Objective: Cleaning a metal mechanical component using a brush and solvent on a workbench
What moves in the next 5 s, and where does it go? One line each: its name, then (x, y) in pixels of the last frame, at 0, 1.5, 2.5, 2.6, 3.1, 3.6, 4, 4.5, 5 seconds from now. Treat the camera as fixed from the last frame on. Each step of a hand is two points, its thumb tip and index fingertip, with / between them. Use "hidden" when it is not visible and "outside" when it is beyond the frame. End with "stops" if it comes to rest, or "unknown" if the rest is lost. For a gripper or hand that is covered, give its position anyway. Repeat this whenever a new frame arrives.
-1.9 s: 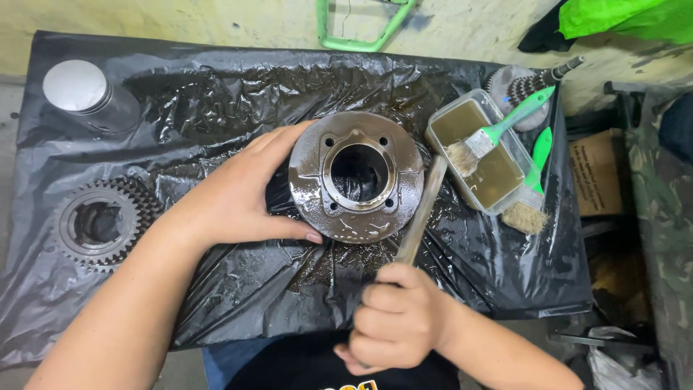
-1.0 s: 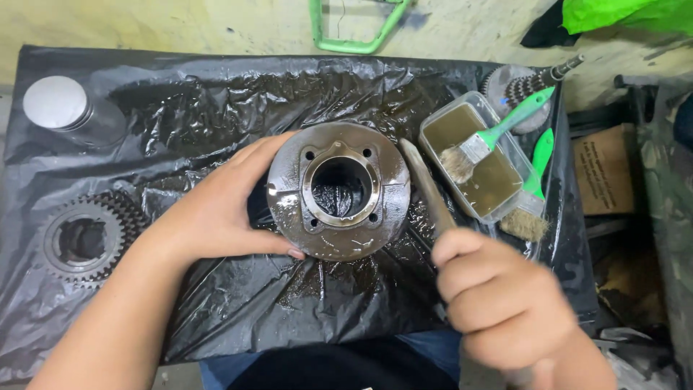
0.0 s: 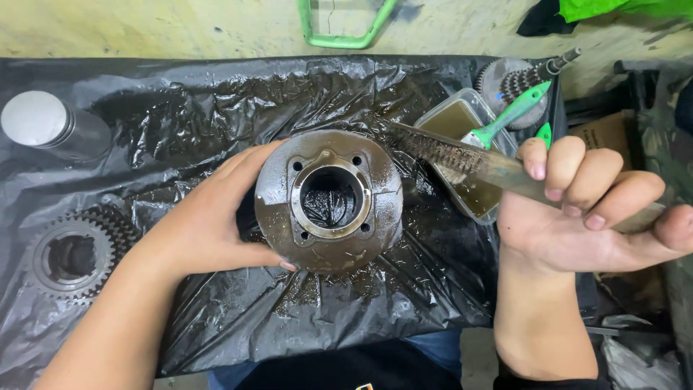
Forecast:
wooden-handled wire brush: (504, 173) (481, 176) (456, 161) (447, 158) (452, 168) (428, 172) (440, 172) (442, 168) (423, 168)
right hand: (685, 214)/(593, 225) (645, 220)/(579, 197) (612, 167)/(546, 219) (598, 167)/(535, 218) (629, 179)/(559, 240) (571, 196)/(517, 244) (618, 203)/(538, 244) (600, 200)/(533, 238) (558, 203)/(520, 237)

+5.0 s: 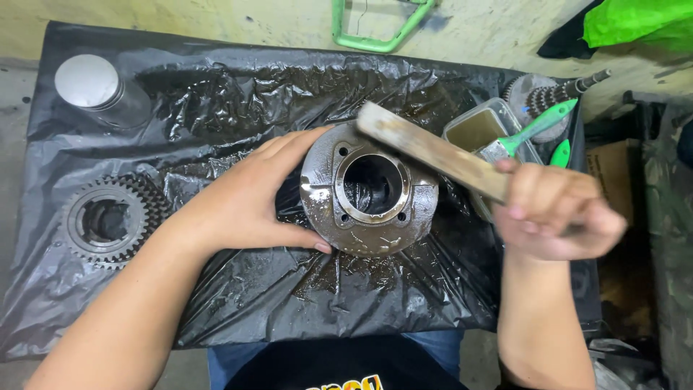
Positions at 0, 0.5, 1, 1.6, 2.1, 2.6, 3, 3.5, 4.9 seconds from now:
wooden-handled wire brush: (460, 167) (448, 164) (439, 161) (461, 169) (478, 174) (487, 178) (476, 178) (475, 179) (481, 180)
right hand: (594, 210)/(550, 239) (567, 218)/(526, 245) (553, 210)/(519, 239) (584, 231)/(548, 248) (605, 235)/(566, 252) (623, 233)/(578, 250) (611, 231)/(574, 251) (612, 229)/(568, 254) (627, 230)/(586, 258)

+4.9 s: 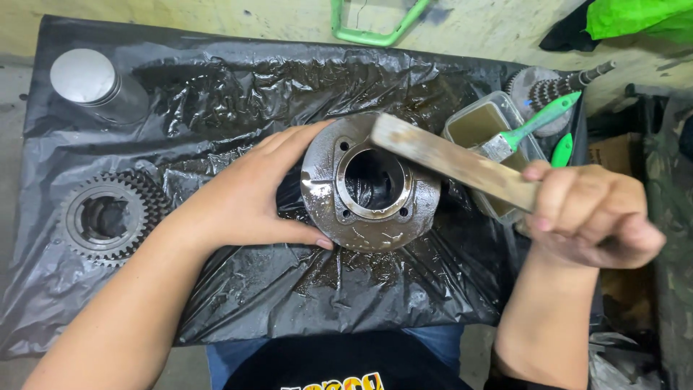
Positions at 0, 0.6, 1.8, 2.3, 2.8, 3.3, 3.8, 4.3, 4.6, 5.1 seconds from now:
wooden-handled wire brush: (484, 174) (480, 166) (486, 169) (514, 184) (531, 202) (528, 199) (482, 163) (437, 154) (447, 144) (456, 135)
right hand: (633, 224)/(590, 253) (623, 215)/(578, 248) (629, 216)/(589, 245) (680, 226)/(625, 250) (661, 255)/(646, 257) (657, 251)/(640, 256) (602, 207)/(572, 222) (487, 189)/(495, 171) (503, 162)/(475, 142) (488, 138)/(489, 128)

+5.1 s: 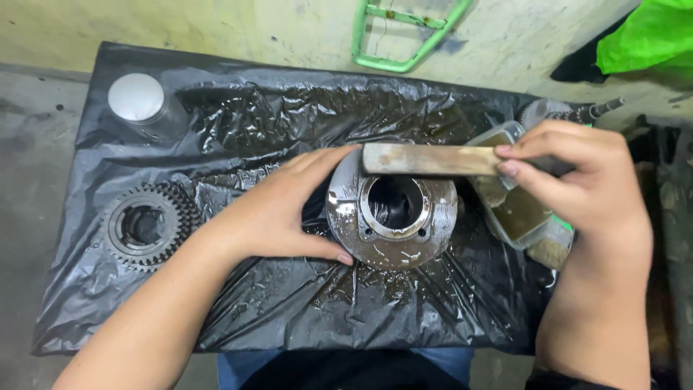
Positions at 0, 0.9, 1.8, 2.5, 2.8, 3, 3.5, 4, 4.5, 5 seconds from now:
wooden-handled wire brush: (471, 161) (490, 157) (482, 163) (436, 173) (486, 162) (439, 171) (460, 170) (470, 170) (479, 170) (495, 164)
right hand: (501, 166)/(503, 156) (521, 152)/(530, 159) (511, 163)/(517, 165) (461, 174)/(468, 175) (510, 160)/(519, 165) (467, 174)/(474, 175) (489, 171)/(495, 172) (498, 171)/(504, 169) (509, 169)/(516, 170) (525, 163)/(531, 166)

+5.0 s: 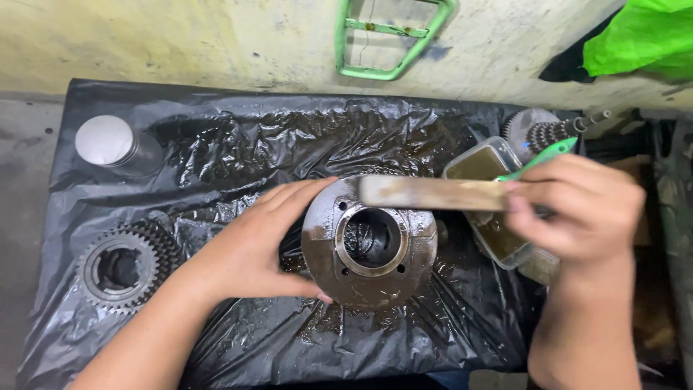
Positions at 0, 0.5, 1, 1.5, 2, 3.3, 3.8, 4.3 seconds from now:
wooden-handled wire brush: (472, 195) (469, 200) (483, 193) (484, 191) (473, 190) (453, 200) (462, 201) (454, 202)
right hand: (501, 194)/(509, 196) (495, 199)/(505, 199) (512, 189)/(519, 193) (510, 184)/(521, 195) (501, 186)/(513, 196) (483, 203)/(491, 202) (490, 200)/(496, 197) (484, 203)/(491, 201)

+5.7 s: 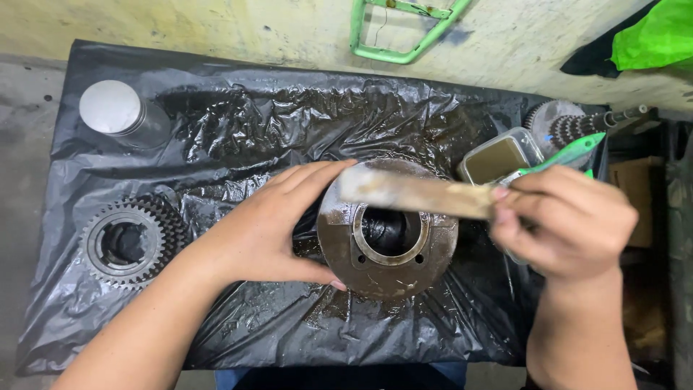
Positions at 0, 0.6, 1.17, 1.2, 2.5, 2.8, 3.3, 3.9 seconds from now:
wooden-handled wire brush: (459, 200) (474, 179) (469, 190) (459, 190) (488, 185) (455, 198) (475, 197) (494, 199)
right hand: (494, 200)/(503, 204) (504, 181)/(514, 185) (499, 187)/(505, 192) (485, 190)/(493, 195) (523, 180)/(526, 187) (488, 198)/(494, 197) (503, 198)/(509, 198) (521, 201)/(529, 199)

